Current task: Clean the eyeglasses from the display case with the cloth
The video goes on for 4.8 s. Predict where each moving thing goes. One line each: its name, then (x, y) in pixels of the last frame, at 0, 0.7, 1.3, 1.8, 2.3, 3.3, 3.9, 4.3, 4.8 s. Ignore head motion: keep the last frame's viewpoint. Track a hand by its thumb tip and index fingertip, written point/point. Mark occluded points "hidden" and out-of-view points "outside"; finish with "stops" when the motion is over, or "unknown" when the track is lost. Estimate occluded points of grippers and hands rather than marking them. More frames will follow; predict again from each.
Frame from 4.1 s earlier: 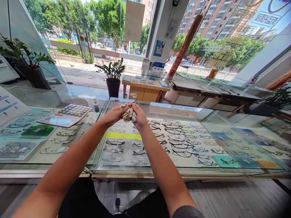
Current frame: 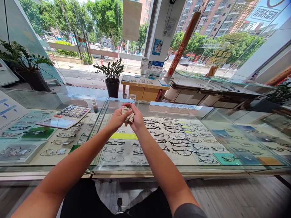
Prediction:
beige cleaning cloth: (128, 115) (127, 113) (124, 110) (115, 106) hidden hidden hidden hidden hidden
thin dark-framed eyeglasses: (132, 103) (131, 102) (138, 100) (133, 99) (126, 98) (121, 104) (122, 103) (133, 97) (128, 102)
left hand: (134, 110)/(131, 112) (126, 104)/(125, 109) (122, 106)/(123, 106) (114, 105)/(116, 105) (119, 105)/(117, 96) (125, 109)/(122, 97) (125, 109)/(122, 95) (125, 105)/(127, 110) (120, 100)/(124, 100)
right hand: (131, 102)/(126, 105) (129, 105)/(124, 104) (139, 100)/(136, 101) (135, 102)/(132, 104) (131, 104)/(129, 108) (127, 109)/(126, 114) (127, 108)/(125, 113) (136, 102)/(132, 104) (131, 104)/(128, 108)

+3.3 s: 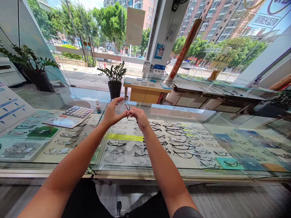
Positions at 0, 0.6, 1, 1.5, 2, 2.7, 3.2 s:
thin dark-framed eyeglasses: (124, 105) (125, 105) (136, 99) (130, 104) (130, 103) (128, 101) (127, 104)
left hand: (127, 111)/(124, 98) (128, 111)/(125, 97) (128, 106)/(129, 111) (123, 101)/(126, 102) (125, 105)/(121, 103) (130, 108)/(128, 110) (128, 108)/(125, 109)
right hand: (130, 111)/(128, 115) (130, 110)/(127, 114) (138, 104)/(134, 106) (133, 106)/(130, 109) (132, 107)/(129, 110) (129, 108)/(126, 107) (125, 110)/(124, 107)

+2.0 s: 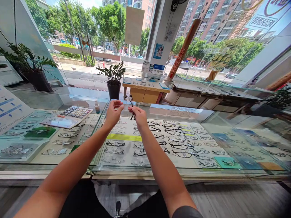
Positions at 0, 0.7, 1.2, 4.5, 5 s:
left hand: (124, 105)/(121, 102) (129, 107)/(127, 110) (127, 107)/(124, 109) (107, 142)/(107, 133) (106, 142)/(104, 132)
right hand: (132, 107)/(128, 110) (129, 108)/(125, 107) (124, 110)/(123, 107) (173, 158)/(178, 160) unknown

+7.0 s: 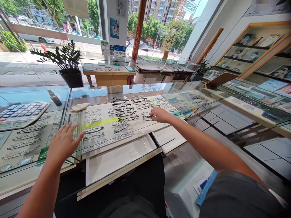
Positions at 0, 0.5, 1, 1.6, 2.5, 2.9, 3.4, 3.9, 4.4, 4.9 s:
bunch of black-framed eyeglasses: (147, 117) (143, 143) (148, 124) (152, 123) stops
right hand: (152, 118)/(151, 120) (148, 143)/(148, 143) (150, 125)/(150, 126) (154, 123)/(153, 125) (154, 123)/(151, 123) (154, 122)/(151, 122) (154, 122)/(151, 123) (154, 124)/(153, 125) (154, 123)/(153, 124) (154, 124)/(150, 123)

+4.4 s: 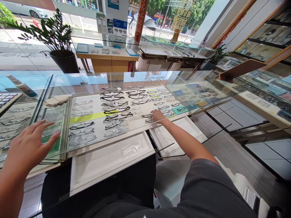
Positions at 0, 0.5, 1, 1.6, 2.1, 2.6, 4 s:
bunch of black-framed eyeglasses: (139, 99) (139, 99) (139, 99) (139, 99) (139, 99) (141, 99) (149, 116)
left hand: (58, 131)/(51, 122) (58, 130)/(51, 122) (59, 130)/(53, 122) (62, 129)/(56, 121) (63, 128)/(59, 121) (64, 128)/(59, 120) (60, 131)/(55, 122)
right hand: (153, 118)/(151, 119) (152, 119)/(149, 118) (145, 123)/(142, 122) (139, 112)/(138, 113) (142, 101)/(140, 101) (146, 103)/(146, 104) (155, 119)/(154, 120)

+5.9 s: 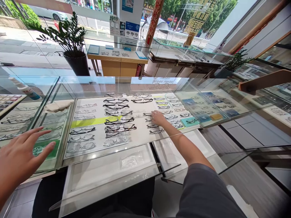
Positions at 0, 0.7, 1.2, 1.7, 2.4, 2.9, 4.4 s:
bunch of black-framed eyeglasses: (142, 99) (142, 99) (142, 99) (141, 98) (143, 99) (163, 120) (150, 111)
right hand: (153, 119)/(151, 116) (149, 143)/(148, 139) (147, 103)/(144, 101) (144, 99)/(143, 96) (145, 101)/(147, 102) (168, 123)/(170, 123) (155, 111)/(152, 110)

